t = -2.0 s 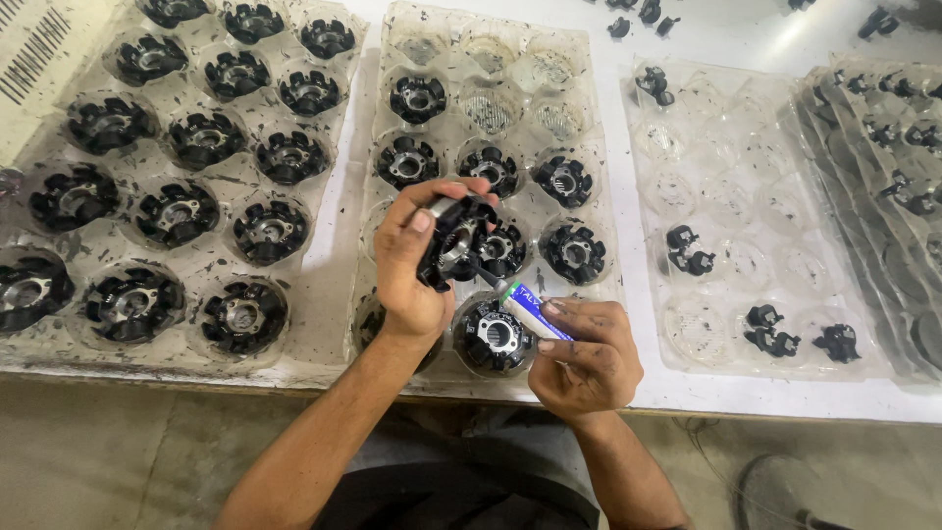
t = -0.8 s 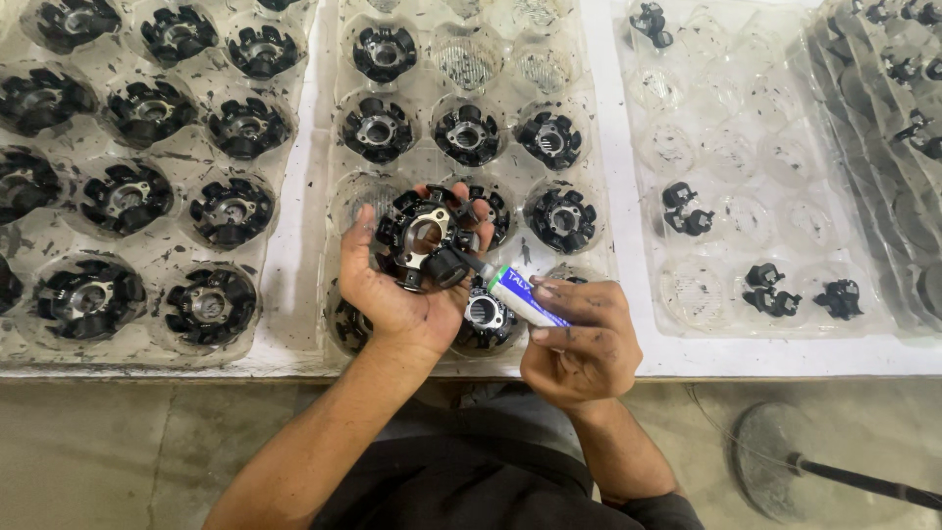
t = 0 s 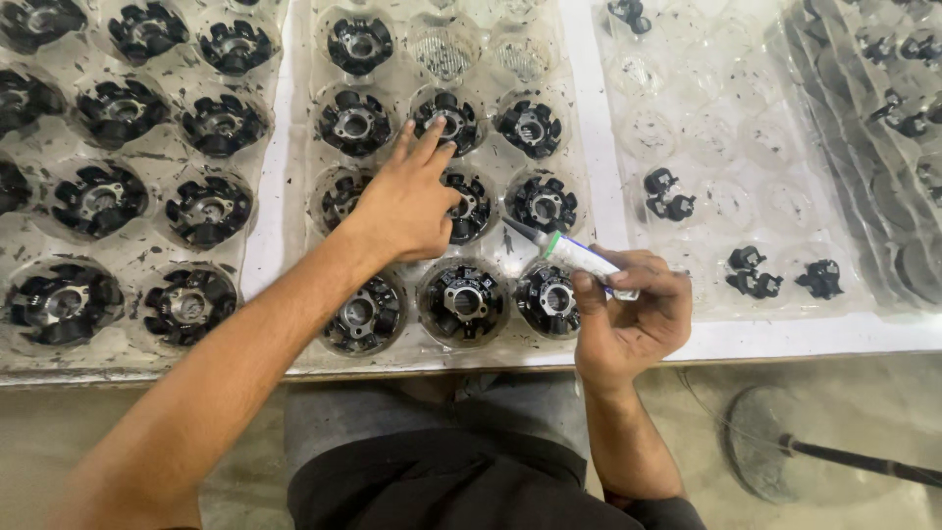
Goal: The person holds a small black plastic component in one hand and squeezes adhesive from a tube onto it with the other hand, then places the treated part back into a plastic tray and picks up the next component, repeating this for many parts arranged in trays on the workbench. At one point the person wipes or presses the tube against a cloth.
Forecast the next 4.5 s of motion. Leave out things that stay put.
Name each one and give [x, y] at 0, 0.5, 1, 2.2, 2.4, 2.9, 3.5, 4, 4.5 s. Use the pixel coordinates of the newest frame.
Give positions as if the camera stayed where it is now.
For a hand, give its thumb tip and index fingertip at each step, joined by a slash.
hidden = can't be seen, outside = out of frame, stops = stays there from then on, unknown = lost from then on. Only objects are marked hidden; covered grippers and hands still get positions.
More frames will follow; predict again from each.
white and blue adhesive tube: [583, 261] [658, 274] [613, 278] [521, 312] [514, 328] [517, 328] [511, 321] stops
black round stator with metal hub: [355, 124] [355, 124] [361, 116] [395, 258] [401, 257] [410, 251] [388, 242] [405, 255] [408, 251]
left hand: [440, 217]/[450, 206] [523, 198]/[544, 170] [393, 117]/[356, 113] [357, 263]/[411, 212] [381, 266]/[427, 215] [393, 248]/[434, 206] [343, 238]/[386, 192] [353, 236]/[400, 209] [356, 231]/[404, 212]
right hand: [580, 273]/[625, 282] [657, 287]/[702, 299] [613, 290]/[650, 294] [513, 321]/[553, 340] [516, 334]/[540, 360] [527, 339]/[539, 357] [530, 335]/[540, 350] [516, 320]/[541, 350] [524, 329]/[541, 347]

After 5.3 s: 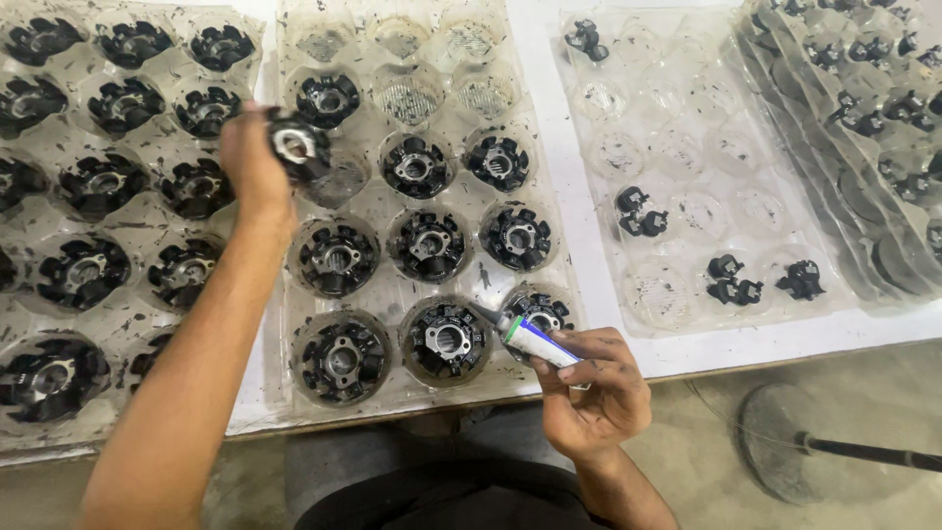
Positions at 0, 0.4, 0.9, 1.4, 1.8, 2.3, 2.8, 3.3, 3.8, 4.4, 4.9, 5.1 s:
white and blue adhesive tube: [542, 344] [570, 358] [581, 339] [524, 361] [527, 395] [517, 393] [527, 385] [513, 374] [514, 366] [556, 366] [575, 385] [574, 386]
black round stator with metal hub: [296, 146] [331, 173] stops
black round stator with metal hub: [327, 99] [335, 95] [369, 168] [377, 291] [407, 341] [415, 334] [389, 325] [402, 319] [397, 314] [309, 176] [330, 102] [329, 102]
left hand: [264, 113]/[279, 114] [343, 108]/[323, 100] [328, 177]/[350, 161] [337, 295]/[383, 245] [388, 337]/[437, 297] [399, 320]/[444, 291] [342, 309]/[398, 269] [355, 305]/[403, 275] [350, 291]/[402, 271] [281, 131]/[313, 139] [309, 70]/[311, 65] [305, 83]/[306, 59]
right hand: [536, 357]/[571, 369] [564, 368]/[598, 383] [575, 352]/[612, 357] [519, 369]/[551, 379] [523, 399]/[553, 426] [527, 407]/[543, 426] [525, 390]/[553, 420] [521, 373]/[539, 409] [519, 375]/[543, 396] [550, 375]/[582, 392] [567, 393]/[597, 410] [566, 395]/[597, 410]

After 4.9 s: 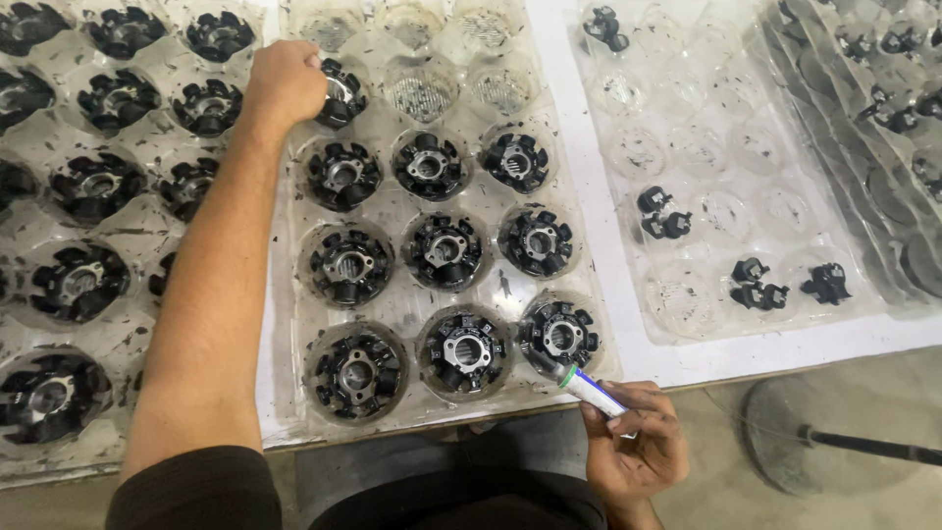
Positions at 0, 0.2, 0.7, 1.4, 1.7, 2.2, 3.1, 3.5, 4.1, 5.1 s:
white and blue adhesive tube: [595, 393] [593, 394] [592, 396] [652, 392] [647, 361] [565, 405] [554, 424] [556, 422] [556, 424] [608, 423]
black round stator with metal hub: [428, 165] [428, 165] [428, 165] [443, 166] [485, 328] [468, 359] [462, 363] [445, 364] [451, 365] [406, 154]
left hand: [311, 57]/[312, 52] [307, 72]/[308, 46] [423, 154]/[410, 151] [474, 174]/[438, 160] [491, 342]/[466, 300] [430, 358]/[464, 305] [449, 359]/[474, 316] [404, 353]/[444, 311] [392, 345]/[440, 312] [367, 120]/[388, 121]
right hand: [585, 401]/[619, 420] [584, 402]/[617, 419] [580, 403]/[615, 420] [647, 404]/[675, 416] [643, 378]/[681, 385] [557, 413]/[596, 442] [565, 427]/[590, 460] [564, 421]/[590, 459] [565, 424]/[589, 468] [592, 425]/[639, 453]

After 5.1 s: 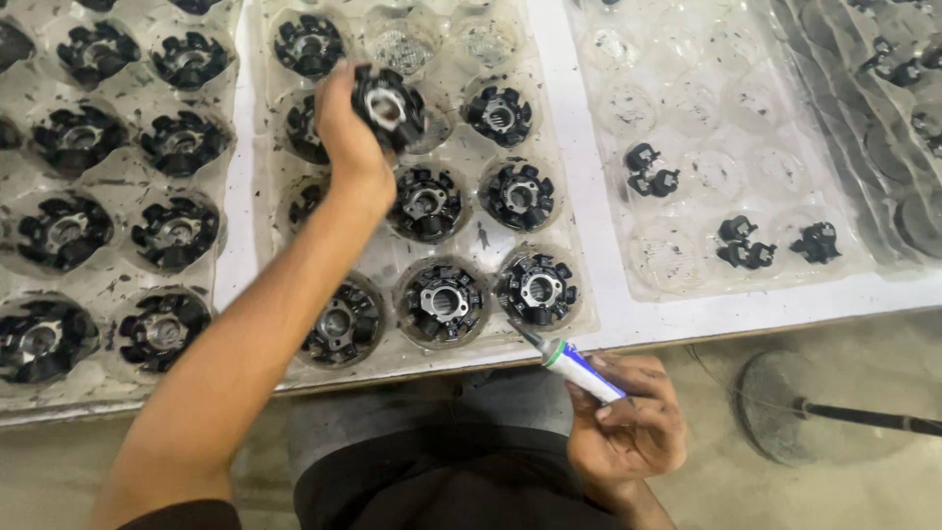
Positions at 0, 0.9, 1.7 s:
white and blue adhesive tube: [584, 374] [605, 373] [601, 304]
black round stator with metal hub: [387, 107] [416, 121] [416, 121]
black round stator with metal hub: [497, 115] [507, 116] [532, 311]
left hand: [349, 75]/[372, 77] [512, 120]/[479, 113] [556, 353]/[513, 290]
right hand: [569, 376]/[613, 403] [594, 378]/[630, 402] [608, 319]/[629, 324]

